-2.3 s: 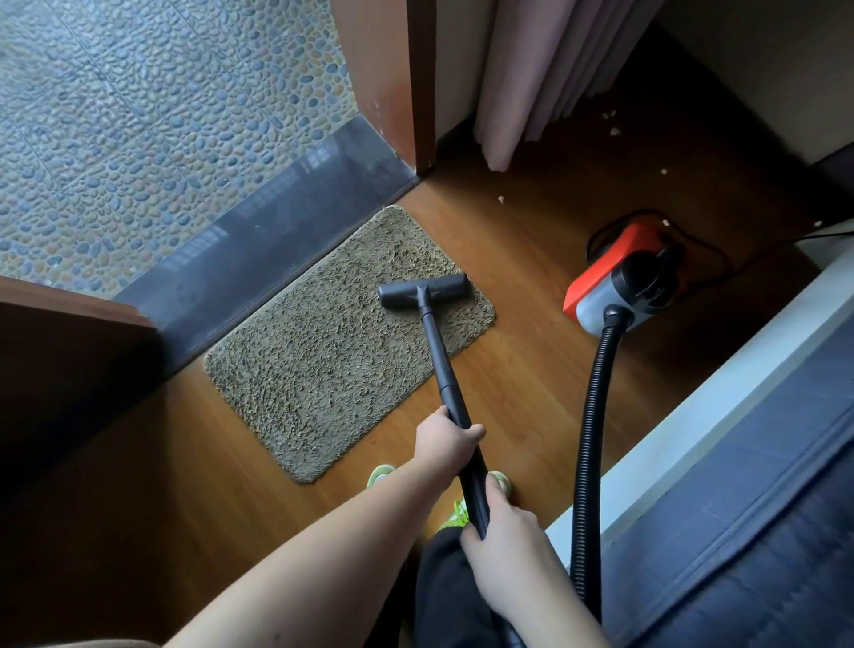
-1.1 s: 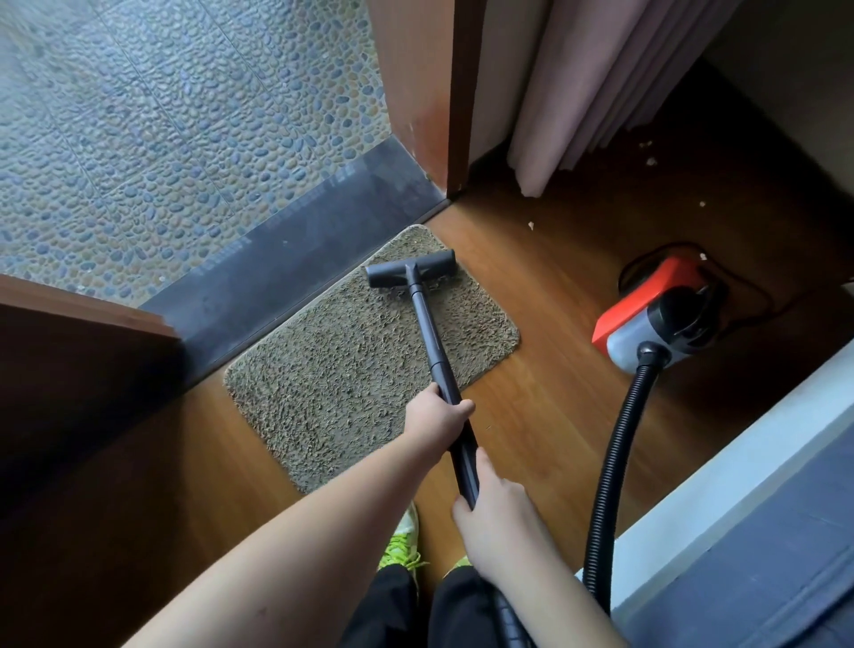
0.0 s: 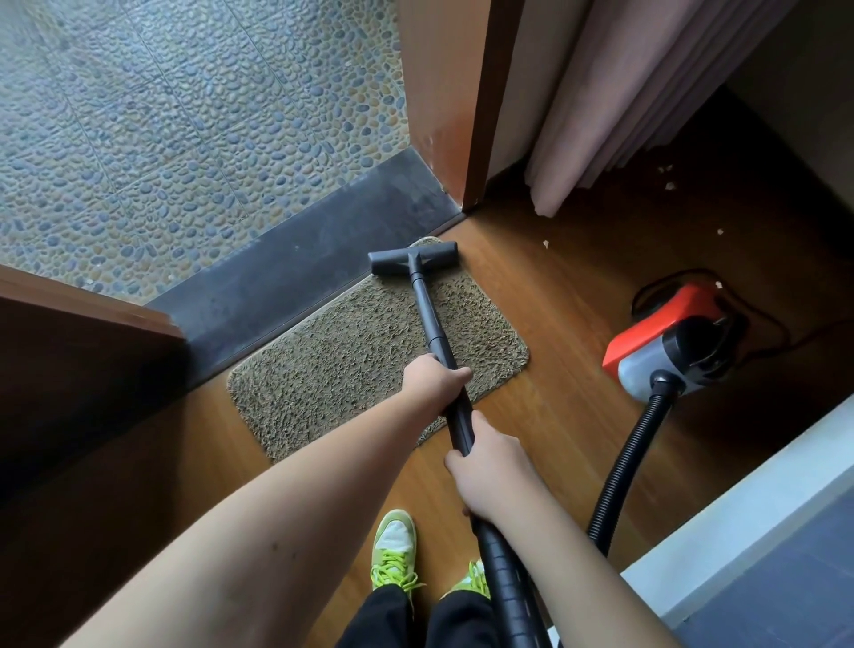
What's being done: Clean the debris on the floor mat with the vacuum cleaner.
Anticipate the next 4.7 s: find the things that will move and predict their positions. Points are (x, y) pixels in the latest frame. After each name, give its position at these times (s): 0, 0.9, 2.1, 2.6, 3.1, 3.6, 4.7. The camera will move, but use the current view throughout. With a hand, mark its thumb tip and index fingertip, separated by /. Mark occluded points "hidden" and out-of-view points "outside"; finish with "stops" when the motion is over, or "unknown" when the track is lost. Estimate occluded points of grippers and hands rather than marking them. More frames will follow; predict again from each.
black vacuum wand with floor nozzle: (439, 347) (444, 367) (453, 382) (456, 415) (458, 462) (427, 496) (427, 397)
left hand: (467, 370)/(451, 370) (477, 406)/(462, 405) (487, 421)/(472, 420) (493, 460)/(476, 458) (500, 508)/(476, 493) (478, 542)/(444, 521) (474, 443)/(455, 438)
right hand: (452, 446)/(464, 416) (465, 494)/(488, 436) (476, 515)/(495, 456) (485, 565)/(512, 498) (496, 642)/(514, 549) outside/(492, 590) (464, 552)/(473, 495)

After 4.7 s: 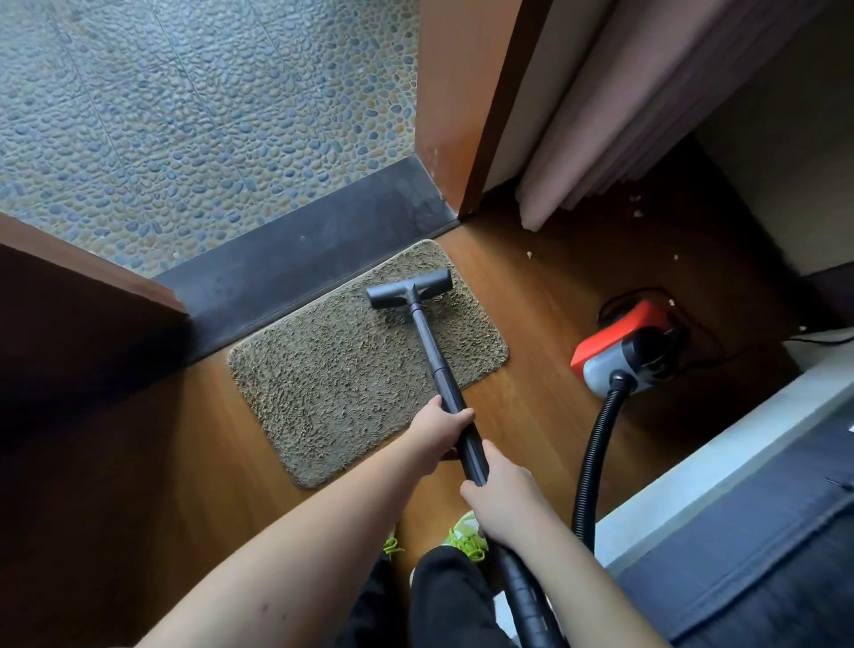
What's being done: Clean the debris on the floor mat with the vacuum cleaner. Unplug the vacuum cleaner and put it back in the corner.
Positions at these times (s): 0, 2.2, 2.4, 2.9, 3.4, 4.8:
black vacuum wand with floor nozzle: (439, 369) (634, 266) (644, 257) (637, 260) (631, 262) (624, 264)
left hand: (471, 410)/(457, 404) (643, 303)/(636, 295) (660, 294)/(644, 289) (652, 292)/(638, 284) (646, 296)/(630, 287) (638, 299)/(623, 290)
right hand: (467, 480)/(473, 444) (690, 306)/(672, 308) (716, 301)/(702, 297) (687, 312)/(680, 306) (671, 319)/(675, 312) (680, 314)/(677, 308)

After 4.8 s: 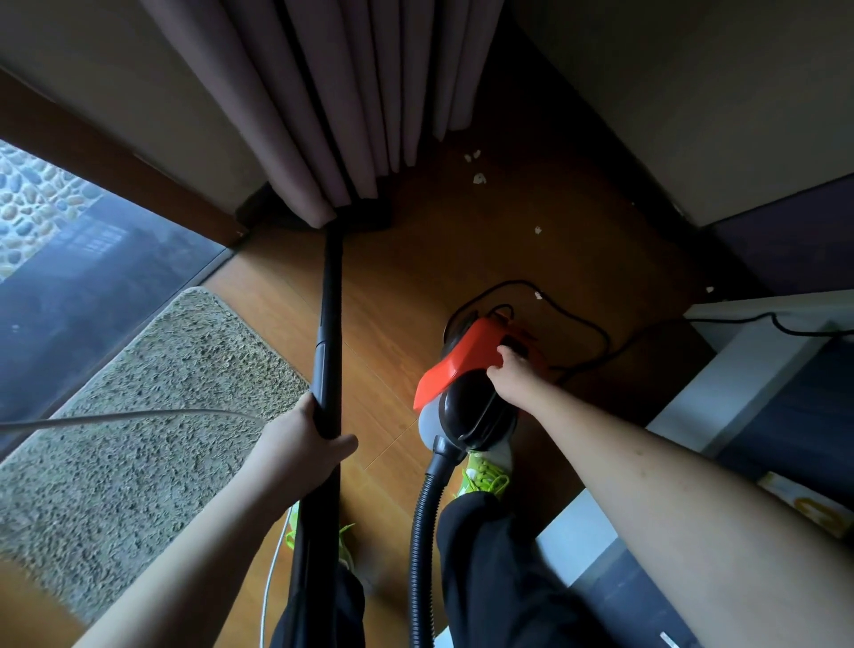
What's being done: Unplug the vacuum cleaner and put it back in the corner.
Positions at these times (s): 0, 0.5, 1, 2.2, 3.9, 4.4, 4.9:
black vacuum wand with floor nozzle: (327, 371) (311, 386) (244, 472) hidden hidden hidden hidden
left hand: (349, 434)/(327, 420) (341, 432)/(330, 420) (309, 513)/(307, 480) unknown
right hand: (492, 367)/(500, 347) (439, 437)/(425, 426) (311, 570)/(281, 536) unknown

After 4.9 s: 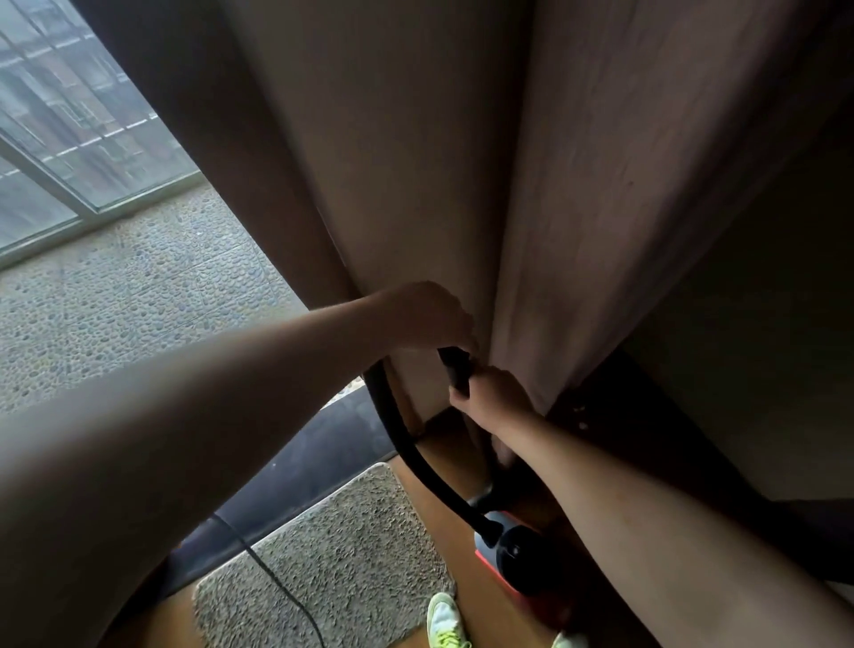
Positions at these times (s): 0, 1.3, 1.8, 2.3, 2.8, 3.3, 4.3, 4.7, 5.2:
left hand: (430, 348)/(460, 357) (413, 325)/(445, 288) (433, 298)/(460, 278) (457, 346)/(476, 273) (552, 422)/(548, 374) (839, 555)/(843, 496) outside outside outside
right hand: (452, 382)/(474, 385) (443, 366)/(456, 359) (450, 368)/(474, 356) (462, 370)/(489, 337) (582, 451)/(576, 426) outside outside outside outside

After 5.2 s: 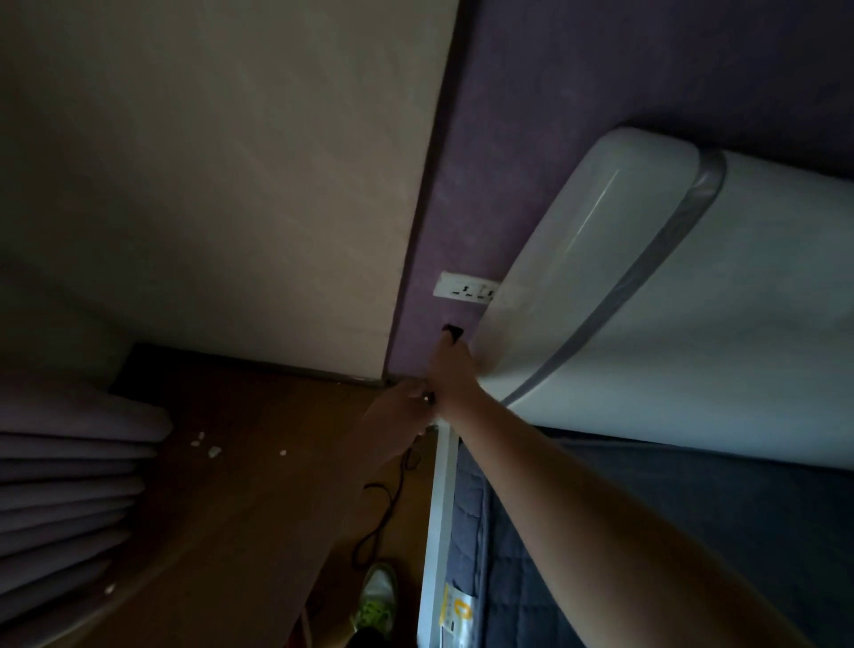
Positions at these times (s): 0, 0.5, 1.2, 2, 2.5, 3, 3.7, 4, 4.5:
black power cord with plug: (427, 398) (408, 480) outside outside hidden hidden outside outside outside
left hand: (430, 399)/(430, 389) (391, 497)/(377, 508) outside unknown
right hand: (447, 330)/(434, 341) (457, 388)/(453, 414) outside unknown

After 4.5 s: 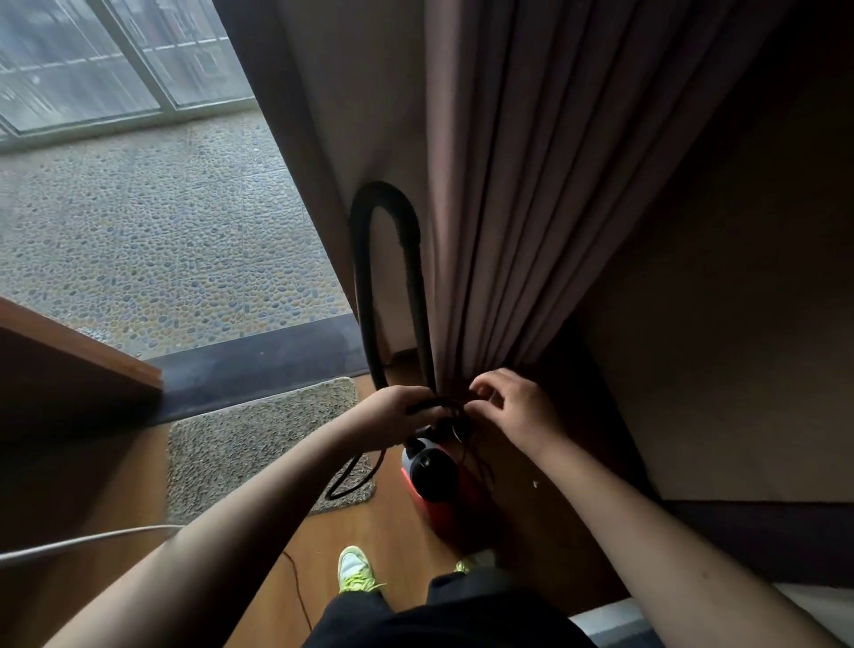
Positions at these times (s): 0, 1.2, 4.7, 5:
black vacuum wand with floor nozzle: (420, 321) (420, 321) (214, 411) (157, 441)
red and grey vacuum cleaner body: (440, 484) (435, 485) (445, 442) (421, 429)
black power cord with plug: (414, 417) (315, 372) (243, 408) (180, 407)
left hand: (442, 410)/(437, 419) (340, 359)/(341, 374) (176, 409)/(215, 384) (156, 441)/(182, 411)
right hand: (470, 404)/(475, 392) (393, 442)/(431, 432) (374, 433)/(373, 418) (346, 425)/(345, 410)

